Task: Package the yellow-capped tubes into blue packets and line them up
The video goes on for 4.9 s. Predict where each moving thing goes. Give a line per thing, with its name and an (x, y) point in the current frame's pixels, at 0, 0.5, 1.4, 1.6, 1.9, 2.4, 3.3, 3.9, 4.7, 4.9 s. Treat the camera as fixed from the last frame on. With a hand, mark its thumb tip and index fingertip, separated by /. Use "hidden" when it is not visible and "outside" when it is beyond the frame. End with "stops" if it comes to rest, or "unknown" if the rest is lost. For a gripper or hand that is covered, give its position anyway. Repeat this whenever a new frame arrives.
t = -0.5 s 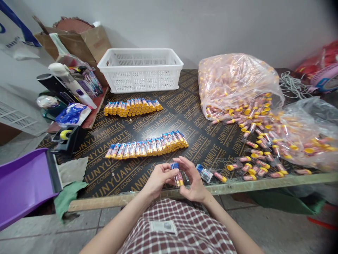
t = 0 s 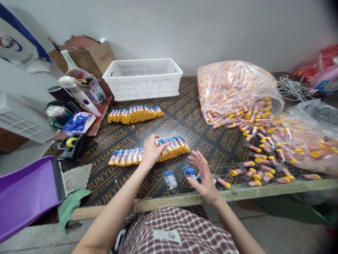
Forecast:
yellow-capped pink tube: (238, 172) (237, 172) (200, 168) (199, 168) (194, 169) (191, 169) (181, 168) (174, 172) (180, 183) (180, 183)
blue and clear packet: hidden (171, 180) (170, 178) (170, 177) (170, 177) (170, 177) (166, 162) (167, 166) (179, 178) (179, 178)
left hand: (168, 143)/(160, 138) (170, 174)/(167, 172) (164, 171)/(162, 173) (165, 171)/(164, 173) (167, 172)/(166, 169) (167, 171)/(167, 171) (165, 162)/(165, 163) (163, 160)/(166, 164) (183, 177)/(182, 177) (183, 177)/(182, 176)
right hand: (189, 177)/(197, 153) (236, 173)/(227, 166) (201, 169)/(197, 165) (200, 171)/(196, 167) (196, 171)/(192, 167) (195, 173)/(192, 169) (189, 179)/(184, 171) (184, 181)/(179, 174) (185, 193)/(181, 165) (186, 193)/(182, 165)

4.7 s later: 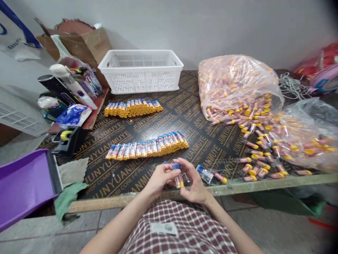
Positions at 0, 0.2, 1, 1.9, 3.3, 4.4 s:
yellow-capped pink tube: (178, 178) (178, 177) (156, 140) hidden hidden hidden
blue and clear packet: (177, 173) (177, 172) (156, 139) hidden hidden hidden
yellow-capped pink tube: (245, 160) (245, 160) (245, 160) (233, 154) (184, 163) (178, 179)
blue and clear packet: hidden hidden (168, 172) (169, 172) (165, 159) (177, 173)
left hand: (182, 172)/(180, 171) (181, 171)/(180, 171) (161, 138)/(155, 134) (165, 168)/(163, 164) (162, 155)/(162, 157) (181, 174)/(181, 174)
right hand: (183, 187)/(179, 160) (183, 187)/(181, 160) (193, 174)/(197, 153) (230, 153)/(231, 153) (190, 172)/(187, 164) (183, 187)/(180, 160)

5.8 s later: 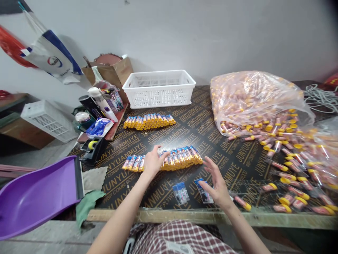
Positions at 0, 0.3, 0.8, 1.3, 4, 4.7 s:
row of packaged tubes: (163, 160) (163, 161) (162, 161) (166, 160) (145, 136) (145, 136)
left hand: (167, 151)/(161, 147) (123, 154)/(126, 152) (138, 172)/(129, 156) (141, 171)/(132, 157) (163, 174)/(160, 170) (177, 188)/(175, 188)
right hand: (200, 179)/(207, 158) (202, 166)/(208, 146) (190, 167)/(201, 146) (190, 165)/(201, 146) (235, 162)/(243, 151) (203, 177)/(199, 171)

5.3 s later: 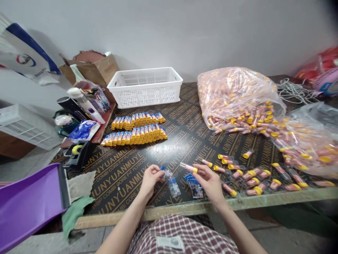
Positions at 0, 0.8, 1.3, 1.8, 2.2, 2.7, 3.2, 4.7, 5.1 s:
yellow-capped pink tube: (189, 168) (176, 171) (176, 180) (178, 183) (177, 183) (161, 167) (168, 163) stops
blue and clear packet: (166, 173) (164, 164) (174, 175) (176, 179) (175, 179) (160, 164) (167, 162) stops
yellow-capped pink tube: (206, 163) (206, 163) (206, 163) (206, 163) (206, 163) (204, 162) (202, 161) (176, 180) (179, 186)
blue and clear packet: hidden hidden hidden hidden hidden (173, 187) (174, 187) (173, 173) (178, 182)
left hand: (166, 172)/(161, 172) (161, 160)/(162, 164) (177, 173)/(178, 175) (180, 177)/(180, 181) (180, 177)/(179, 181) (167, 162)/(161, 158) (171, 182)/(170, 183) (176, 172)/(176, 170) (182, 180)/(180, 181)
right hand: (194, 173)/(193, 167) (186, 180)/(183, 173) (183, 186)/(183, 163) (183, 191)/(181, 165) (183, 192)/(180, 166) (193, 168)/(196, 151) (207, 164)/(204, 160) (184, 188)/(180, 170) (184, 196)/(179, 170)

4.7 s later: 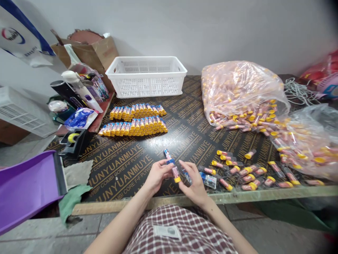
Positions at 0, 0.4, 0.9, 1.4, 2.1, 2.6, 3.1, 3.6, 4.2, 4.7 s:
yellow-capped pink tube: (175, 173) (179, 179) (179, 179) (164, 156) stops
blue and clear packet: (173, 166) (178, 175) (177, 175) (164, 153) stops
yellow-capped pink tube: (209, 171) (209, 171) (209, 171) (209, 171) (210, 171) (208, 163) (193, 162) (184, 163) (177, 171) (181, 179)
blue and clear packet: hidden hidden hidden hidden (195, 181) (183, 181) (168, 162) (167, 160) (172, 162) (179, 174)
left hand: (176, 165)/(175, 163) (182, 173)/(179, 174) (181, 173)/(180, 174) (168, 152)/(162, 148) (194, 178)/(190, 172) (176, 177)/(176, 178) (174, 167)/(169, 162) (164, 154)/(163, 157) (173, 160)/(173, 160) (182, 172)/(184, 173)
right hand: (182, 180)/(180, 163) (182, 188)/(179, 163) (181, 189)/(181, 163) (171, 161)/(172, 150) (206, 168)/(206, 169) (206, 163)/(204, 161) (197, 168)/(195, 162) (190, 174)/(188, 167) (184, 177)/(179, 167) (186, 188)/(178, 163)

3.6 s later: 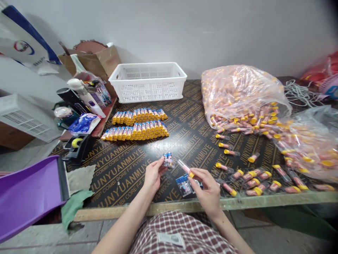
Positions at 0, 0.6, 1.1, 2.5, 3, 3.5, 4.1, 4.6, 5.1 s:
yellow-capped pink tube: (185, 168) (178, 175) (183, 184) (157, 159) (161, 158) stops
blue and clear packet: (168, 164) (174, 166) (181, 179) (157, 157) (161, 156) stops
yellow-capped pink tube: (221, 137) (221, 137) (221, 137) (221, 137) (214, 142) (200, 160) (202, 160) (189, 168) (178, 173)
blue and clear packet: hidden hidden hidden (183, 185) (183, 185) (182, 186) (182, 184) (170, 163) (173, 167)
left hand: (165, 158)/(165, 161) (175, 165)/(175, 164) (184, 176)/(186, 177) (162, 156)/(155, 153) (171, 169)/(169, 171) (177, 182)/(177, 181) (176, 177)/(174, 176) (167, 159)/(167, 163) (172, 163)/(172, 162)
right hand: (192, 178)/(190, 171) (187, 182)/(181, 172) (189, 193)/(180, 167) (209, 147)/(215, 135) (209, 145)/(209, 140) (194, 162)/(190, 157) (198, 164)/(197, 159) (194, 177)/(193, 169) (187, 182)/(181, 174)

